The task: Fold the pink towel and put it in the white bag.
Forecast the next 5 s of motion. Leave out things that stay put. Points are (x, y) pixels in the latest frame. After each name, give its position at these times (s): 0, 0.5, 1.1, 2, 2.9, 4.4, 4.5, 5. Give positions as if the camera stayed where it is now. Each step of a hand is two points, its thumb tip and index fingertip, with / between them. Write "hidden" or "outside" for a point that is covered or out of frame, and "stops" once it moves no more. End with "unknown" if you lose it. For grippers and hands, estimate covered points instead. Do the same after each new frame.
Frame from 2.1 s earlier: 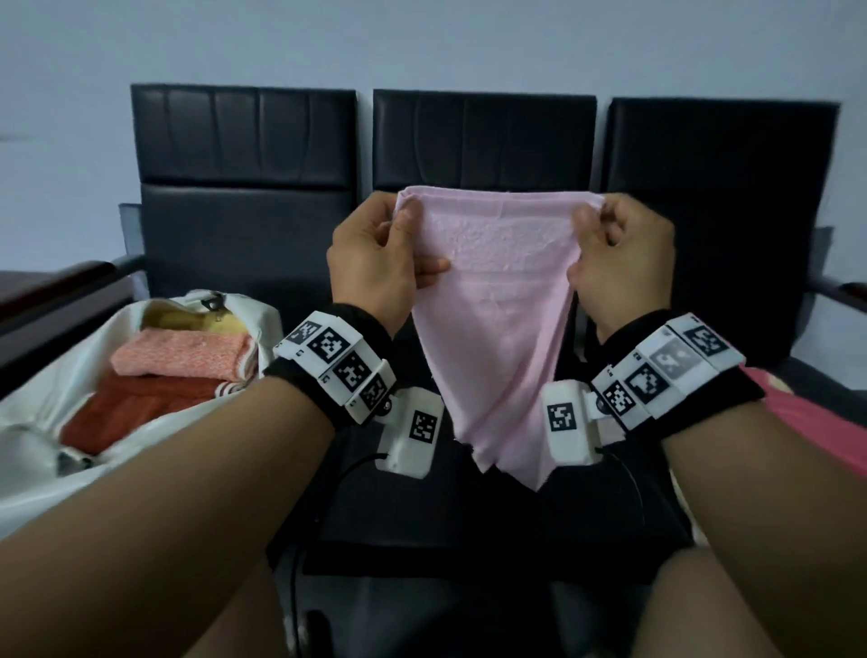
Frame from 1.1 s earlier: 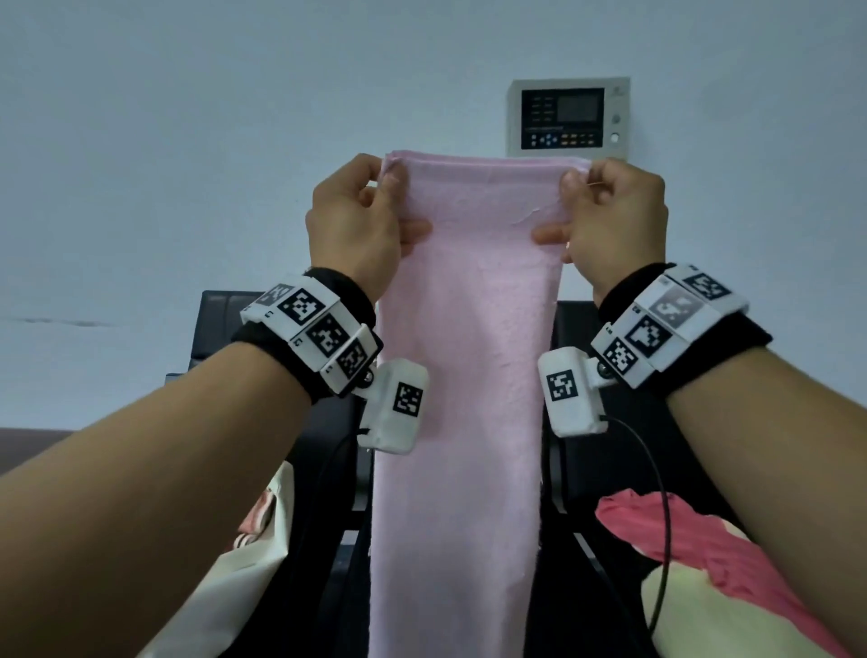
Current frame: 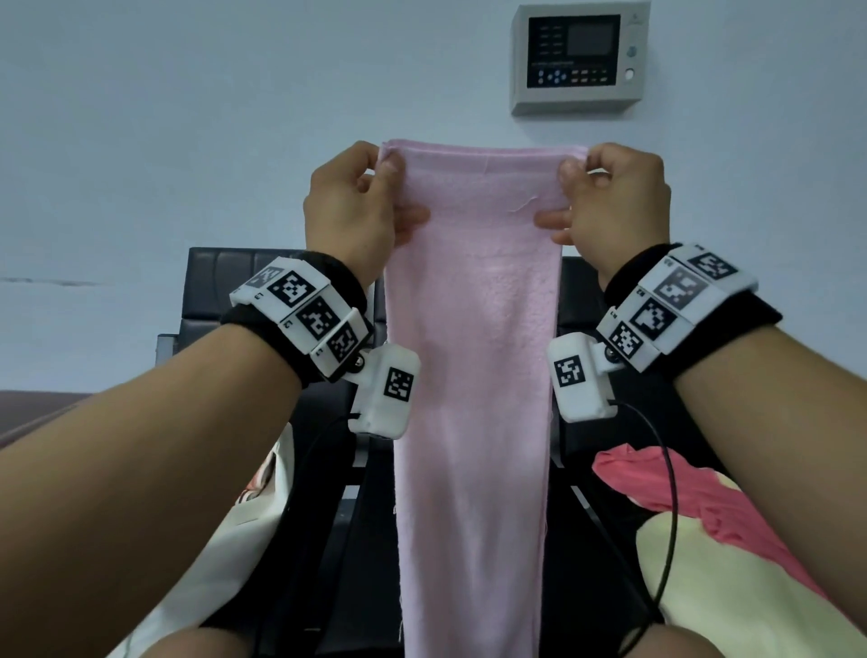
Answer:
light pink towel: (474, 407) (447, 434) (447, 427) (455, 475) (454, 507) (455, 519) stops
left hand: (389, 153)/(398, 182) (408, 251)/(407, 272) (422, 299)/(425, 311) (426, 420)/(422, 428) (410, 550)/(416, 550) (422, 555)/(416, 547) (431, 541)/(417, 541) (409, 553)/(423, 538)
right hand: (573, 158)/(567, 182) (521, 252)/(519, 268) (485, 306)/(479, 315) (493, 410)/(488, 412) (502, 538)/(499, 550) (499, 568)/(514, 549) (494, 569)/(509, 550) (495, 556)/(481, 552)

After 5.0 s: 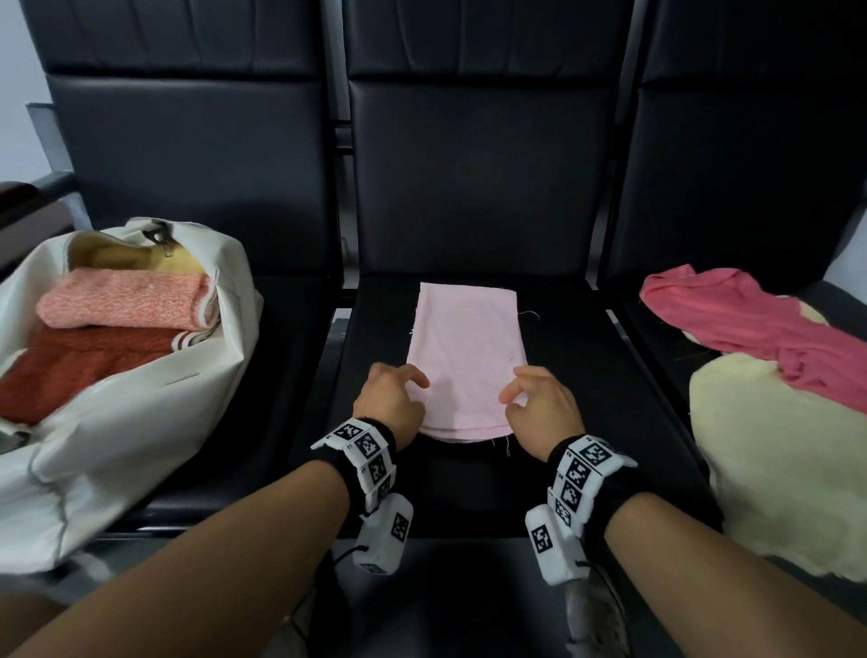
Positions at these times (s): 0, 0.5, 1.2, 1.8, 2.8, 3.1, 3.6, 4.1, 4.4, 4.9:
light pink towel: (466, 361) (467, 345) (477, 333) (479, 365) (469, 359) (466, 360) (468, 351) stops
left hand: (410, 404)/(428, 387) (403, 392)/(422, 368) (423, 304)/(431, 327) (457, 369)/(441, 351) (417, 342)/(413, 310) (413, 350)/(416, 318) (461, 378)/(461, 354) (438, 378)/(446, 372) (443, 379)/(446, 370) (435, 356)/(428, 362)
right hand: (519, 409)/(501, 404) (524, 389)/(517, 366) (530, 320)/(519, 335) (527, 337)/(513, 351) (509, 342)/(511, 322) (500, 351)/(510, 325) (486, 361)/(491, 337) (505, 394)/(480, 372) (494, 383)/(491, 389) (496, 347)/(504, 354)

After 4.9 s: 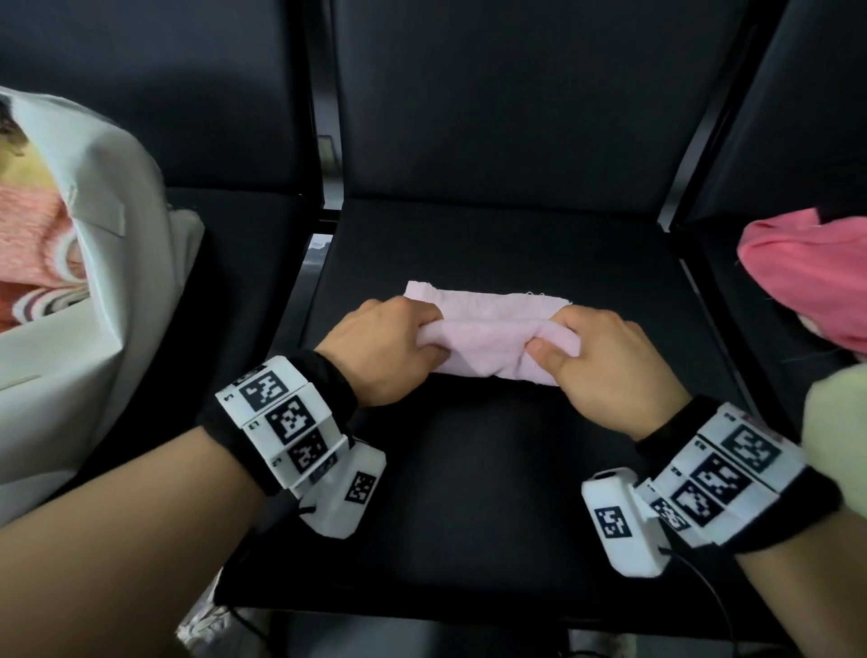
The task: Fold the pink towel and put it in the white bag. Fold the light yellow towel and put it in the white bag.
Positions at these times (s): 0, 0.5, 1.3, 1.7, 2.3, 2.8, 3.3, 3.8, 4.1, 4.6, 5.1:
light pink towel: (489, 335) (490, 378) (471, 381) (491, 379) (482, 368) (296, 316) (46, 209) (55, 260) (64, 263) (41, 277) (41, 277)
left hand: (441, 344)/(430, 357) (440, 341)/(436, 341) (452, 351)/(453, 319) (463, 410)/(480, 356) (426, 400)/(437, 347) (93, 382)/(105, 321) outside outside outside (9, 288)/(44, 276) (515, 380)/(513, 346)
right hand: (535, 339)/(548, 353) (528, 342)/(548, 350) (490, 423)/(481, 357) (518, 409)/(491, 359) (449, 412)/(448, 390) (152, 418)/(126, 338) outside outside outside (52, 326)/(59, 294) (524, 388)/(524, 350)

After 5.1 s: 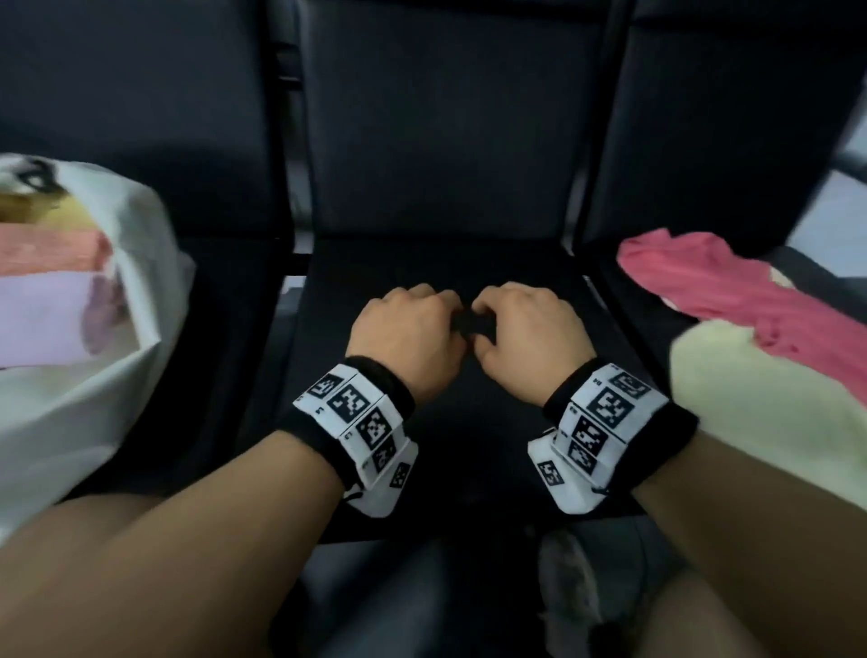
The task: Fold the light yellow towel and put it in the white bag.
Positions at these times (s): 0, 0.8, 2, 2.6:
light yellow towel: (772, 400) (772, 400) (725, 424) (701, 393)
left hand: (465, 329)/(462, 313) (729, 413)/(723, 389) (787, 395)/(778, 376) (792, 365)/(788, 364)
right hand: (472, 336)/(469, 314) (742, 405)/(746, 388) (793, 389)/(798, 382) (801, 373)/(835, 337)

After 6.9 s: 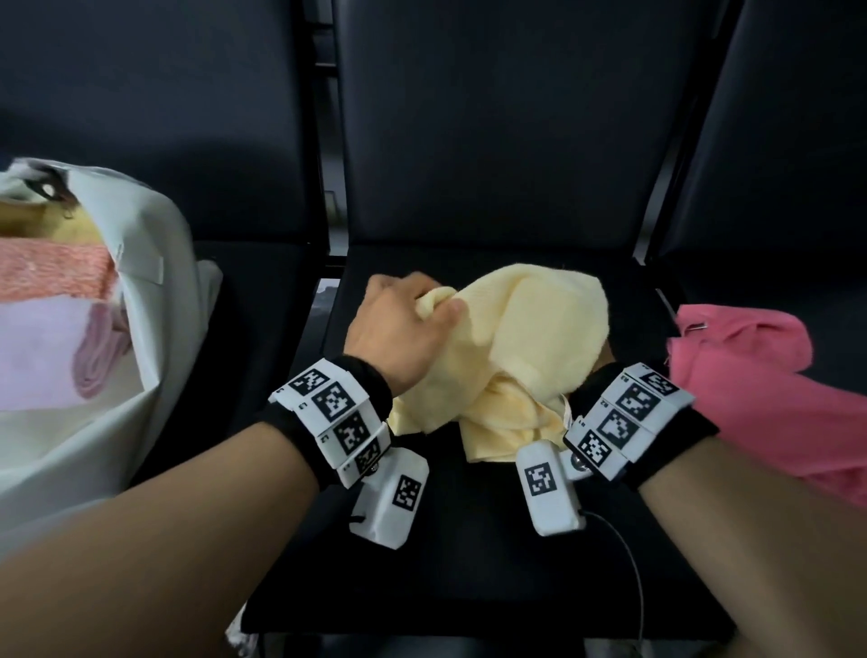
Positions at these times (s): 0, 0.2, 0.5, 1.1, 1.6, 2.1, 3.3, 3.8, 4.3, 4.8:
light yellow towel: (508, 355) (511, 368) (508, 378) (486, 377) (483, 385) (490, 366) (495, 360) (490, 379) (489, 384) (481, 401)
left hand: (463, 295)/(450, 306) (527, 325)/(500, 309) (522, 377)/(519, 354) (446, 294)/(447, 335) (461, 304)/(448, 339) (431, 296)/(441, 306) (431, 265)/(426, 291) (483, 322)/(492, 325) (485, 330)/(479, 314) (460, 329)/(459, 283)

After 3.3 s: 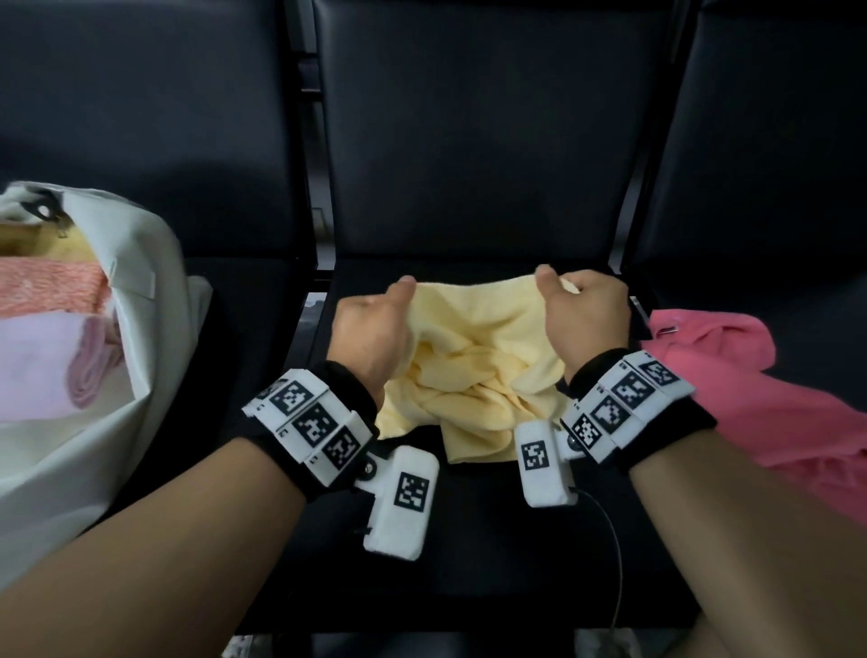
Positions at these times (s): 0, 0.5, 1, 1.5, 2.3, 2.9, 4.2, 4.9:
light yellow towel: (471, 364) (467, 381) (466, 386) (458, 402) (460, 376) (463, 346) hidden hidden
left hand: (409, 275)/(404, 299) (459, 327)/(467, 330) (460, 335)/(455, 320) (438, 334)/(436, 292) (417, 312)/(414, 312) (374, 251)/(388, 255) unknown
right hand: (540, 256)/(540, 288) (462, 322)/(462, 289) (470, 315)/(464, 284) (445, 323)/(447, 287) (482, 287)/(483, 259) (554, 238)/(555, 233) unknown

